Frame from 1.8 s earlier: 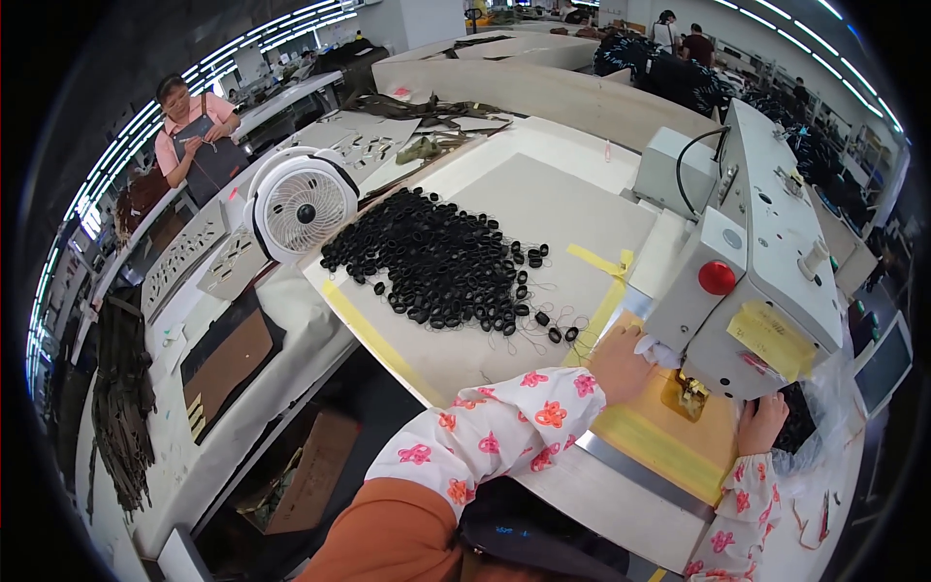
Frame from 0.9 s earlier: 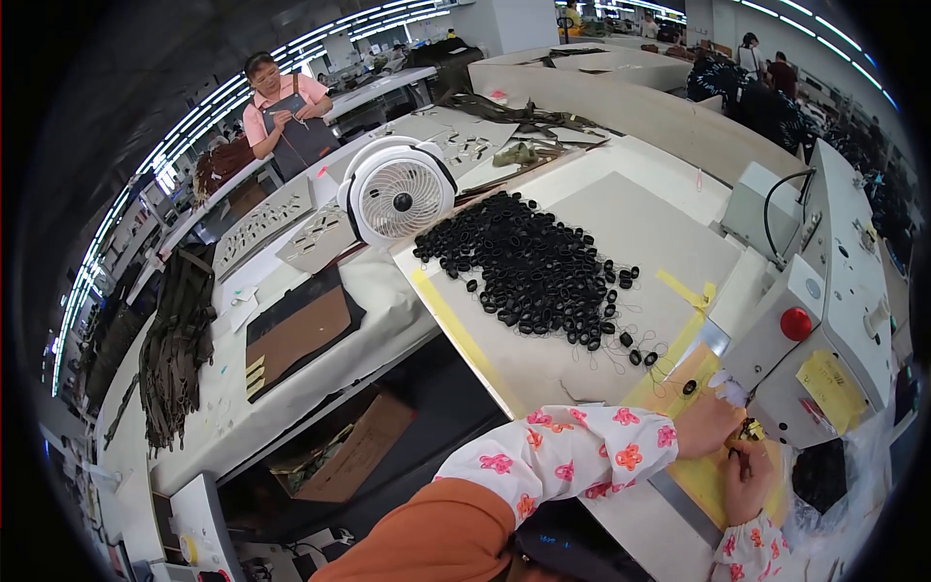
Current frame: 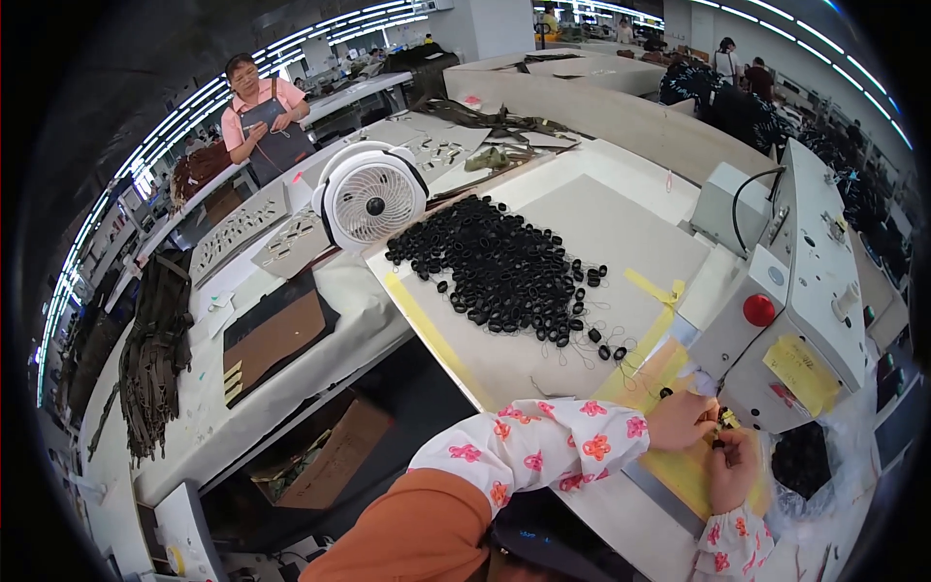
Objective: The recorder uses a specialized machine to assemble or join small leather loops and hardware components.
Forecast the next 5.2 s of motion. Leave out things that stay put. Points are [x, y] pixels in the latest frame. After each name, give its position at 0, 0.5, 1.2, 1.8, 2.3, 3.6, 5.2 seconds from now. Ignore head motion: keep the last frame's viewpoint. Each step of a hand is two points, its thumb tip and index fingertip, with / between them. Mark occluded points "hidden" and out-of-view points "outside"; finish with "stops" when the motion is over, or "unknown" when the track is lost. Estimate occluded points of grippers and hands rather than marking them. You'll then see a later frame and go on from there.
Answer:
small black leather loop: [720, 444] [715, 429] [702, 450] [702, 438] [711, 426] stops
left hand: [712, 422]/[706, 418] [692, 417]/[699, 420] [695, 453]/[703, 438] [702, 441]/[699, 435] [701, 427]/[701, 417] [707, 419]/[704, 413] [698, 458]/[696, 456]
right hand: [719, 450]/[722, 438] [710, 435]/[722, 424] [708, 450]/[712, 437] [703, 451]/[711, 441] [713, 438]/[721, 435] [723, 433]/[729, 436] [713, 430]/[715, 428]

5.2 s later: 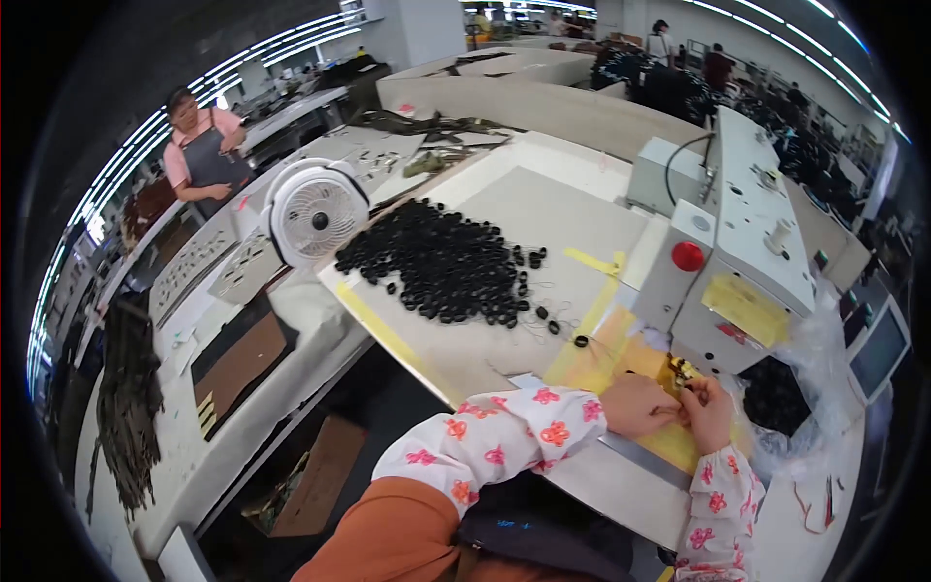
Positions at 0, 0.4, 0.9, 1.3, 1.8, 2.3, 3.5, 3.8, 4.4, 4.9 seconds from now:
small black leather loop: [684, 386] [705, 395] [705, 398] [705, 401] [689, 393] [689, 386] [692, 387] [687, 387] [692, 384] [631, 356]
left hand: [681, 420]/[678, 419] [689, 381]/[680, 382] [697, 385]/[698, 388] [696, 392]/[687, 391] [677, 395]/[688, 382] [682, 389]/[674, 382] [683, 381]/[677, 379] [679, 383]/[674, 379] [684, 384]/[669, 379] [630, 340]/[608, 343]
right hand: [691, 393]/[692, 391] [705, 399]/[707, 394] [681, 415]/[683, 408] [707, 407]/[705, 398] [694, 395]/[697, 395] [695, 393]/[699, 389] [701, 393]/[707, 394] [697, 394]/[703, 395] [701, 391]/[703, 393] [706, 391]/[711, 394]

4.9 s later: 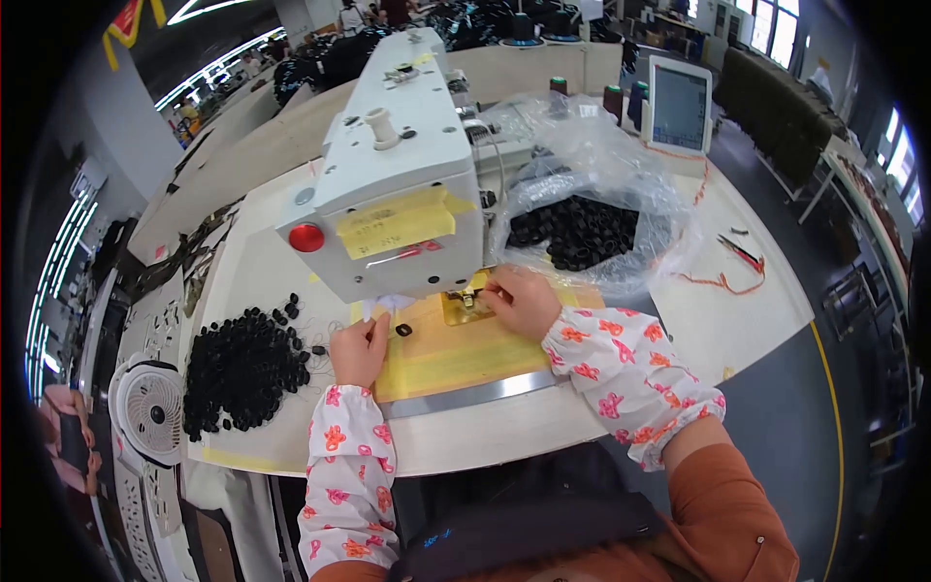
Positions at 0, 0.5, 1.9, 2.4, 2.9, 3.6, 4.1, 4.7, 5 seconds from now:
small black leather loop: [403, 330] [355, 339] stops
small black leather loop: hidden hidden [481, 307] [474, 316] [483, 328] hidden hidden [473, 307] [471, 301]
left hand: [389, 321]/[379, 338] [451, 322]/[441, 303] [455, 324]/[460, 322] [469, 325]/[465, 324] [476, 338]/[471, 322] [477, 331]/[466, 333] [474, 334]/[469, 331] [472, 314]/[463, 311] [466, 313]/[457, 310]
right hand: [489, 296]/[496, 293] [567, 234]/[569, 224] [484, 317]/[482, 303] [484, 319]/[472, 306] [485, 326]/[475, 309] [480, 337]/[474, 326] [480, 332]/[476, 327] [485, 310]/[487, 302] [484, 302]/[486, 298]

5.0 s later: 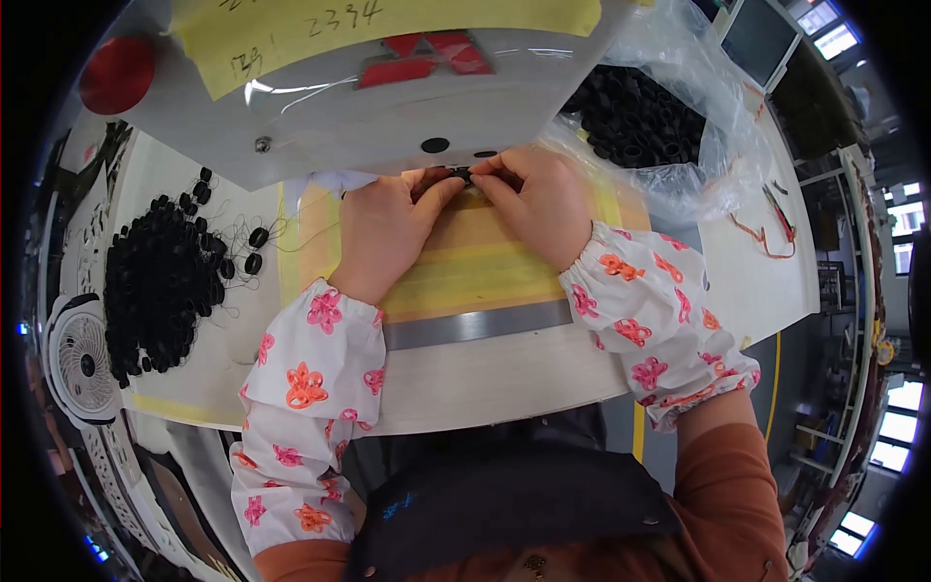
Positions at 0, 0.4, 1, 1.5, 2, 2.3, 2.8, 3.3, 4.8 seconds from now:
small black leather loop: [461, 173] [461, 174] [457, 174] [461, 167] [467, 181] [475, 200] [468, 190] stops
left hand: [452, 190]/[437, 183] [449, 181]/[434, 177] [449, 181]/[435, 179] [446, 174]/[430, 175] [452, 228]/[464, 217] [437, 205]/[441, 191] [448, 191]/[448, 187] [454, 197]/[447, 187] [451, 187]/[431, 191]
right hand: [483, 179]/[486, 174] [485, 178]/[489, 173] [481, 179]/[494, 174] [478, 170]/[486, 166] [461, 191]/[480, 180] [464, 219]/[471, 205] [477, 193]/[475, 183] [479, 186]/[488, 178] [487, 185]/[495, 182]

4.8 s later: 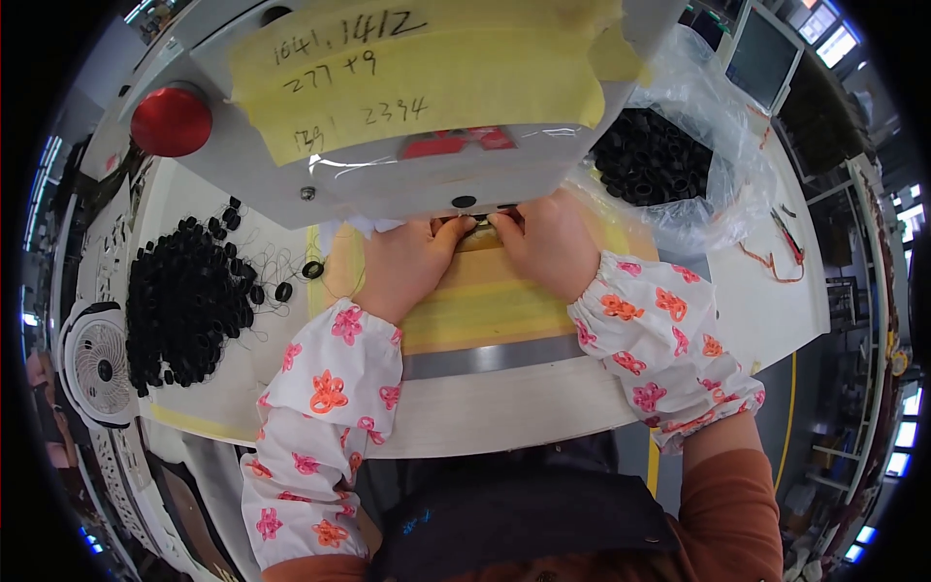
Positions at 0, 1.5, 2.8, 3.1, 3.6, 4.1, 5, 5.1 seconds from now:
small black leather loop: [480, 218] hidden [379, 241] stops
small black leather loop: hidden hidden [530, 208] [482, 224] [481, 241] [488, 235] hidden hidden
left hand: [468, 217]/[449, 220] [434, 217]/[420, 199] [465, 223]/[467, 214] [449, 239]/[454, 230] [464, 237]/[465, 229] [470, 255]/[467, 238] [505, 257]/[482, 243] [504, 257]/[481, 243]
right hand: [503, 215]/[510, 212] [612, 136]/[615, 110] [533, 221]/[529, 201] [493, 232]/[489, 204] [489, 240]/[485, 225] [500, 238]/[488, 219] [507, 258]/[488, 243] [506, 258]/[485, 243]

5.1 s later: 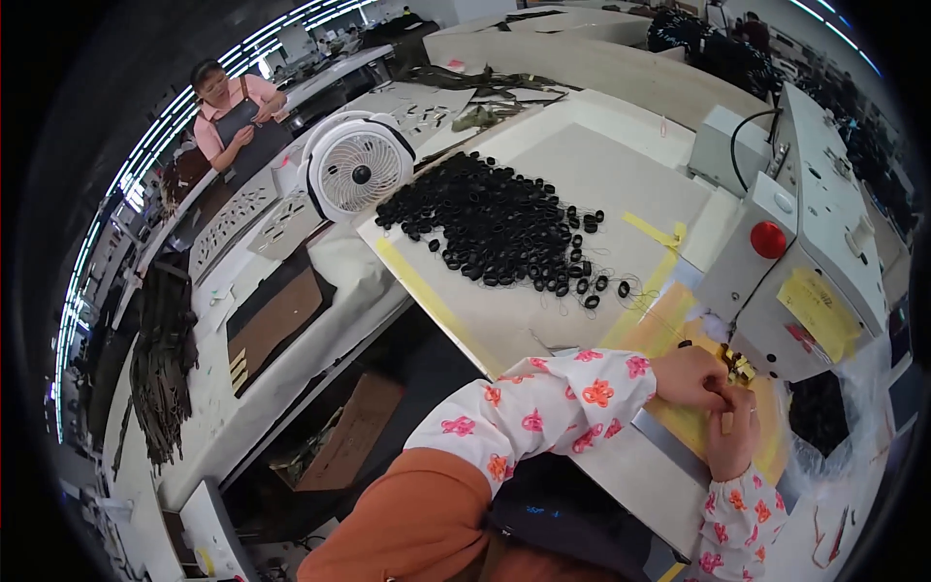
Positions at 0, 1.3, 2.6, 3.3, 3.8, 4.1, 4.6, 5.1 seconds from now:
left hand: [721, 406]/[712, 390] [715, 379]/[716, 367] [717, 366]/[708, 357] [719, 362]/[704, 355] [717, 360]/[696, 355] [710, 404]/[713, 401] [741, 380]/[736, 383] [724, 385]/[724, 378]
right hand: [721, 408]/[725, 390] [725, 388]/[734, 382] [738, 377]/[743, 381] [734, 370]/[740, 376] [735, 374]/[742, 380] [737, 383]/[739, 390] [719, 416]/[726, 412] [736, 390]/[738, 387]

